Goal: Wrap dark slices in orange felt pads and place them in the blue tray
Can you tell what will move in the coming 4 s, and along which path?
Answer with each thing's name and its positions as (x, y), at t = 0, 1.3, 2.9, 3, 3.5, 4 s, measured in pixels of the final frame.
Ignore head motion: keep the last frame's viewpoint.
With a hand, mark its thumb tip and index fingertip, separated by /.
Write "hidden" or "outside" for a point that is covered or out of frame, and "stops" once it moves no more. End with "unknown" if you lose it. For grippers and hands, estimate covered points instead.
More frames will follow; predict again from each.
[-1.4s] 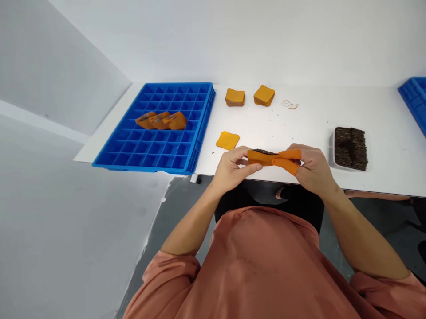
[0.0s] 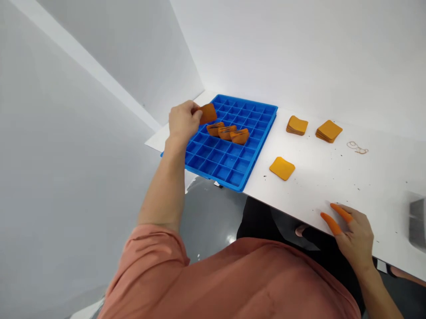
orange square pouch: (207, 113) (215, 127) (214, 133) (216, 132) hidden hidden
left hand: (202, 114)/(200, 114) (218, 126)/(218, 128) (232, 118)/(222, 125) (229, 114)/(221, 118) (233, 123)/(225, 112) (287, 201)/(284, 197)
right hand: (325, 213)/(330, 203) (326, 213)/(327, 206) (326, 212)/(327, 206) (327, 212)/(326, 206) (323, 209)/(323, 203) (421, 253)/(410, 244)

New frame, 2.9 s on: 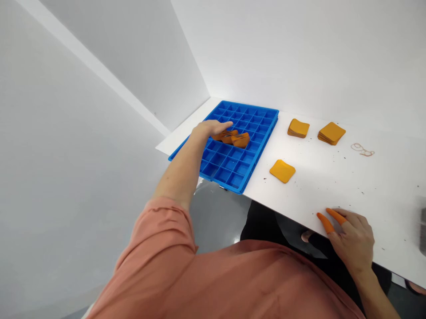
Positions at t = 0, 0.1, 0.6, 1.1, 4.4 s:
white tub of dark slices: (423, 230) (423, 230) (423, 230) (423, 230) outside
left hand: (235, 122)/(226, 129) (232, 118)/(224, 122) (235, 128)/(227, 117) (286, 204)/(284, 199) (260, 221)/(256, 226)
right hand: (328, 216)/(329, 210) (330, 217)/(328, 210) (324, 213)/(326, 207) outside/(419, 254) outside

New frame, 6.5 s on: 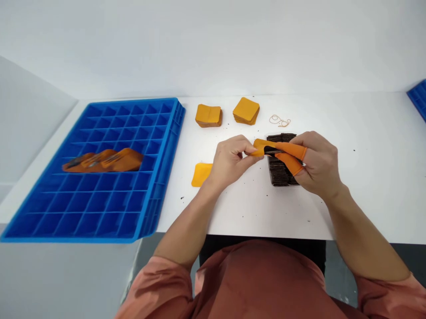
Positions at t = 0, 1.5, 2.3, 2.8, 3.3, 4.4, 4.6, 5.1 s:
orange square pouch: (264, 146) (272, 144) (70, 156) (81, 161) (61, 164) stops
orange square pouch: (202, 175) (202, 175) (202, 175) (202, 175) (202, 175) (210, 175) stops
left hand: (260, 155)/(254, 161) (258, 148)/(258, 154) (56, 161)/(58, 162) (70, 167)/(72, 164) (144, 195)/(148, 192) (210, 185)/(212, 179) (210, 177)/(211, 178) (204, 176)/(207, 178)
right hand: (281, 153)/(271, 150) (283, 149)/(283, 145) unknown

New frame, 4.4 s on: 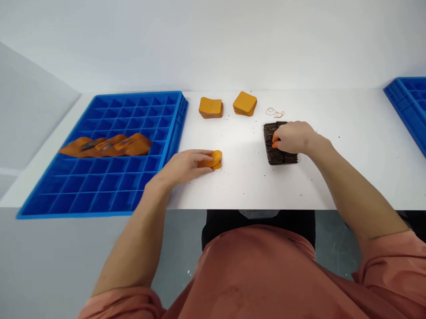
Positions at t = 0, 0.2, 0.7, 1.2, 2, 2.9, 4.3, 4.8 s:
orange square pouch: (212, 159) (212, 158) (210, 159) (228, 132) (259, 130) (261, 130) (64, 144) (78, 147)
dark brown slice: hidden hidden hidden (283, 117) (263, 132) (264, 129) hidden hidden
left hand: (213, 168)/(213, 164) (212, 160)/(213, 164) (206, 161)/(209, 164) (230, 139)/(215, 146) (254, 136)/(250, 141) (252, 133)/(253, 134) (55, 145)/(55, 146) (75, 146)/(73, 150)
right hand: (278, 144)/(277, 148) (281, 138)/(279, 141) (277, 139)/(277, 144) (285, 119)/(284, 122) (275, 128)/(269, 133) (271, 130)/(270, 130) unknown

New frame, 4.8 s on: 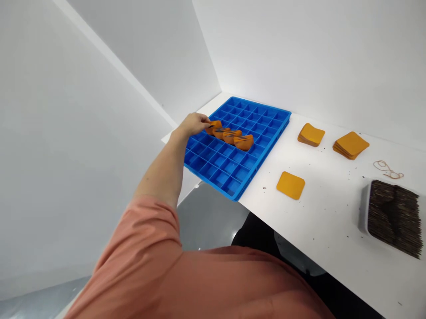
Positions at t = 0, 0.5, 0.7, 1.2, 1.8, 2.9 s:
orange square pouch: (291, 185) (291, 185) (291, 185) (291, 182) (295, 182) (353, 185)
dark brown slice: hidden hidden hidden hidden (408, 197) outside
left hand: (212, 125)/(210, 127) (226, 121)/(224, 119) (261, 162)/(267, 150) (295, 191)/(297, 182) (294, 187)/(290, 187) (354, 193)/(338, 192)

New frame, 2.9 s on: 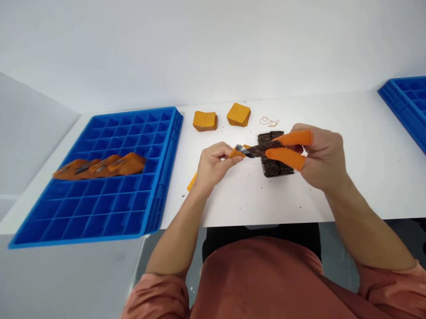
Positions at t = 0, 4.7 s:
orange square pouch: (240, 152) (72, 170)
left hand: (242, 158)/(232, 164) (194, 238)/(195, 232)
right hand: (267, 151)/(272, 150) (325, 193)/(323, 190)

